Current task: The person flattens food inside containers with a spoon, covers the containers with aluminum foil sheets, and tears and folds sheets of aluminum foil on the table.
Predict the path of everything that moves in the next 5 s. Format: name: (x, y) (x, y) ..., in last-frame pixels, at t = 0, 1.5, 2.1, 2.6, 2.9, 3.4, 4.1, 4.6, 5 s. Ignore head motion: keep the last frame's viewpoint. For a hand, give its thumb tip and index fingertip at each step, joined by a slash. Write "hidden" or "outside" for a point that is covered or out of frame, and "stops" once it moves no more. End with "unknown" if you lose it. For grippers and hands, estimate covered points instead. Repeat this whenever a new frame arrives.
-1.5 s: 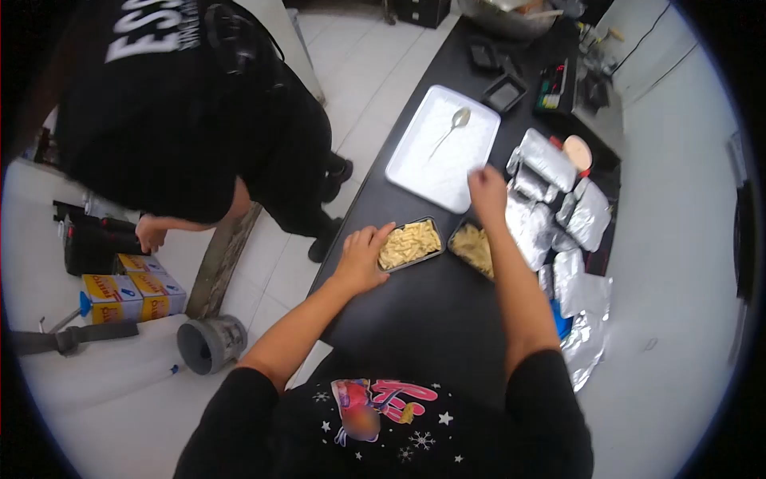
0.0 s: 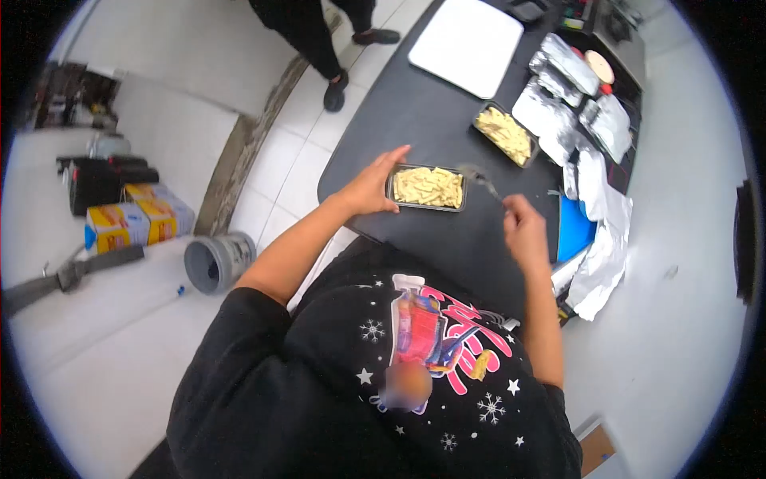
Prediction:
metal spoon: (485, 184) (460, 203) (441, 203) (438, 207) (435, 209) (447, 198) (463, 211) (446, 204) (432, 205)
right hand: (510, 213)/(508, 203) (484, 240)/(483, 226) (469, 227)/(466, 218) (462, 231)/(458, 223) (460, 231)/(456, 224) (470, 225)/(468, 215) (482, 239)/(481, 228) (467, 226)/(465, 218) (455, 223)/(458, 216)

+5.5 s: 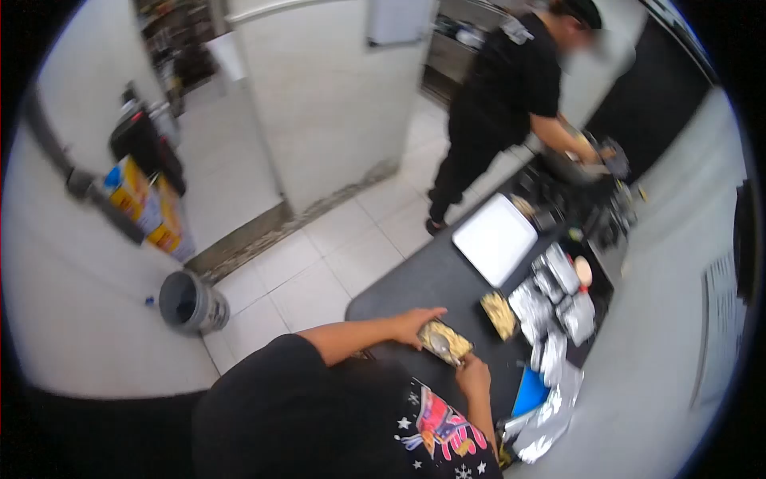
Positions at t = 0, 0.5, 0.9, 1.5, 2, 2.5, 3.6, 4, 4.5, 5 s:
metal spoon: (450, 352) (460, 359) (463, 362) (467, 356) (472, 357) (462, 347) (492, 255) (488, 260) stops
aluminum foil sheet: (553, 414) (553, 414) (553, 414) (553, 414) (553, 414) (553, 414) (553, 414) (553, 414) (550, 418) (557, 431)
left hand: (418, 349)/(446, 309) (419, 347)/(445, 309) (421, 346)/(448, 309) (422, 341)/(451, 307) (422, 340)/(452, 306) (423, 341)/(454, 304) (425, 342)/(450, 303) (424, 345)/(456, 307) (424, 348)/(457, 307) (498, 379)/(526, 337)
right hand: (461, 365)/(461, 361) (471, 372)/(471, 366) (475, 378)/(473, 371) (481, 368)/(478, 363) (485, 372)/(483, 366) (479, 362)/(474, 358) (490, 266)/(493, 264) (521, 400)/(535, 384) (516, 452)/(522, 450) (589, 451)/(590, 449)

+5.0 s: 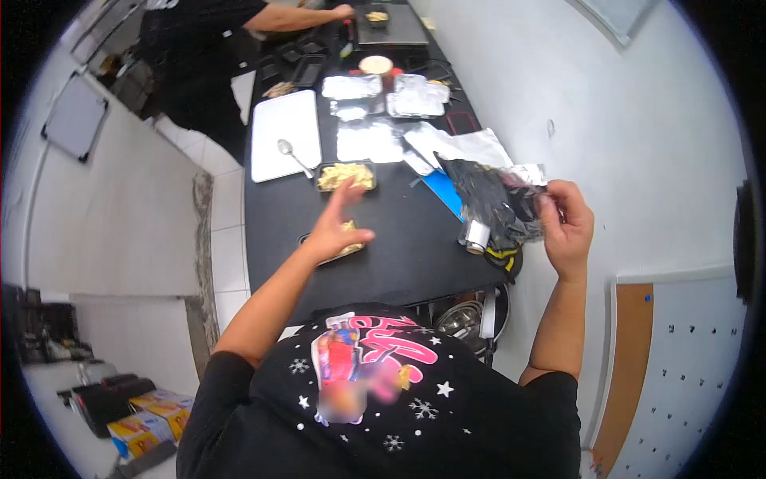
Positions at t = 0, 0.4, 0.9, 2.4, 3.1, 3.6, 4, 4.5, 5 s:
aluminum foil sheet: (500, 201) (443, 198) (338, 225) (336, 237) (333, 239) (335, 239) (338, 245) stops
left hand: (372, 236)/(353, 178) (371, 182)/(377, 177) (277, 214)/(279, 218) (344, 258)/(329, 226) (344, 261)/(319, 224) (344, 260)/(324, 219) (330, 259)/(321, 226) (326, 259)/(313, 228) (323, 259)/(307, 226)
right hand: (543, 196)/(543, 193) (501, 173)/(500, 168) (384, 193)/(385, 196) (358, 214)/(356, 199) (332, 256)/(319, 224) (338, 256)/(324, 228) (354, 251)/(330, 224) (355, 253)/(339, 219) (351, 256)/(346, 209)

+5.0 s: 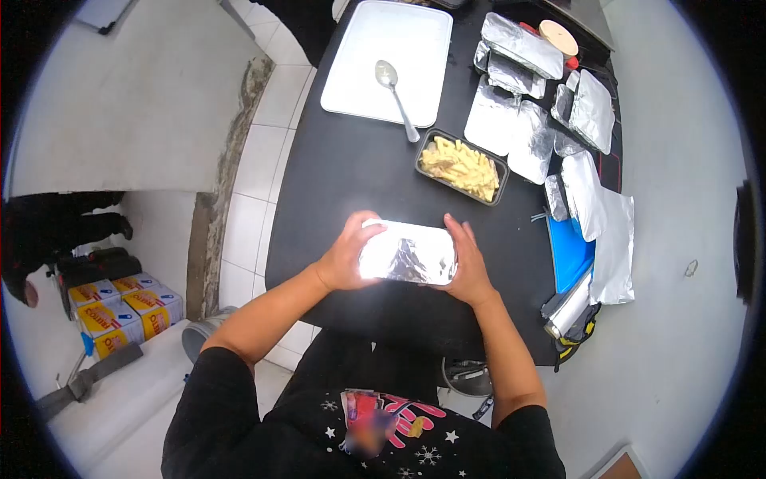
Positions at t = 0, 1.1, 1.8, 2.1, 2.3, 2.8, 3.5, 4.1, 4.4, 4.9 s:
black container of pasta: (407, 253) (663, 314) outside hidden hidden hidden hidden hidden hidden hidden
aluminum foil sheet: (407, 251) (687, 286) outside hidden hidden hidden hidden hidden hidden hidden
right hand: (421, 282)/(446, 218) (531, 453)/(714, 176) (584, 206)/(599, 48) (650, 125)/(666, 85) unknown

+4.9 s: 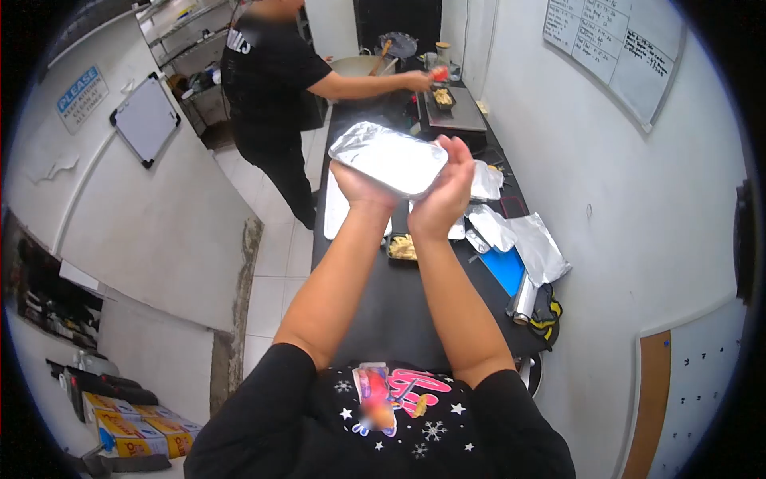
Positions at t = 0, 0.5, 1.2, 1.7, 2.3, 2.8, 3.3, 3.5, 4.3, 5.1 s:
black container of pasta: (388, 159) (404, 198) (403, 261) (441, 254) (432, 214) (427, 207) stops
black container of pasta: (402, 248) (402, 248) (402, 248) (402, 248) (402, 248) (402, 248) (402, 248) (402, 248) (402, 248) (394, 281)
aluminum foil sheet: (388, 158) (404, 197) (403, 261) (441, 254) (432, 213) (426, 206) stops
left hand: (342, 145)/(368, 127) (364, 182)/(385, 167) (367, 240)/(391, 227) (398, 240)/(412, 228) (401, 208)/(401, 208) (402, 198)/(399, 206) (403, 195)/(402, 207) (403, 193)/(403, 205) (372, 234)/(374, 234) (369, 295)/(369, 294)
right hand: (469, 164)/(452, 139) (434, 196)/(441, 183) (436, 293)/(421, 285) (473, 273)/(464, 263) (456, 222)/(454, 221) (450, 200)/(447, 211) (451, 204)/(445, 219) (450, 203)/(446, 217) (456, 250)/(456, 244) (412, 251)/(412, 247)

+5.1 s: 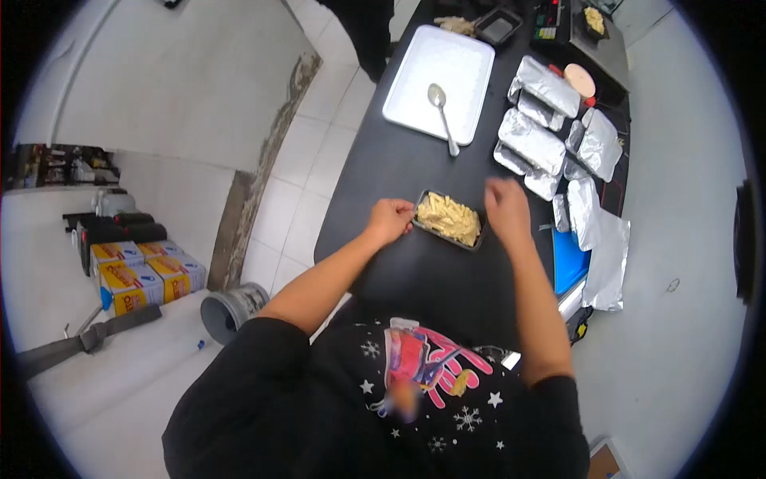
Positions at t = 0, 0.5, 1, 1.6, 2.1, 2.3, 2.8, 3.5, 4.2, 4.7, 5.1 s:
black container of pasta: (449, 219) (436, 223) (437, 228) (432, 238) stops
metal spoon: (443, 115) (443, 110) (475, 226) (436, 252) (438, 248) (430, 254) (459, 252) (454, 245) (462, 252) (460, 248) (454, 242)
left hand: (411, 212)/(412, 209) (403, 237)/(395, 192) (414, 239)/(415, 186) (409, 253)/(407, 190) (407, 254)/(405, 189) (408, 254)/(406, 189) (408, 253)/(409, 191) (408, 253)/(410, 194) stops
right hand: (488, 192)/(490, 184) (454, 129)/(459, 131) (504, 254)/(500, 248) (466, 273)/(463, 266) (460, 270)/(457, 262) (451, 273)/(447, 265) (477, 276)/(475, 269) (471, 267)/(469, 262) (483, 275)/(480, 267) (482, 268)/(477, 260) (474, 263)/(471, 257)

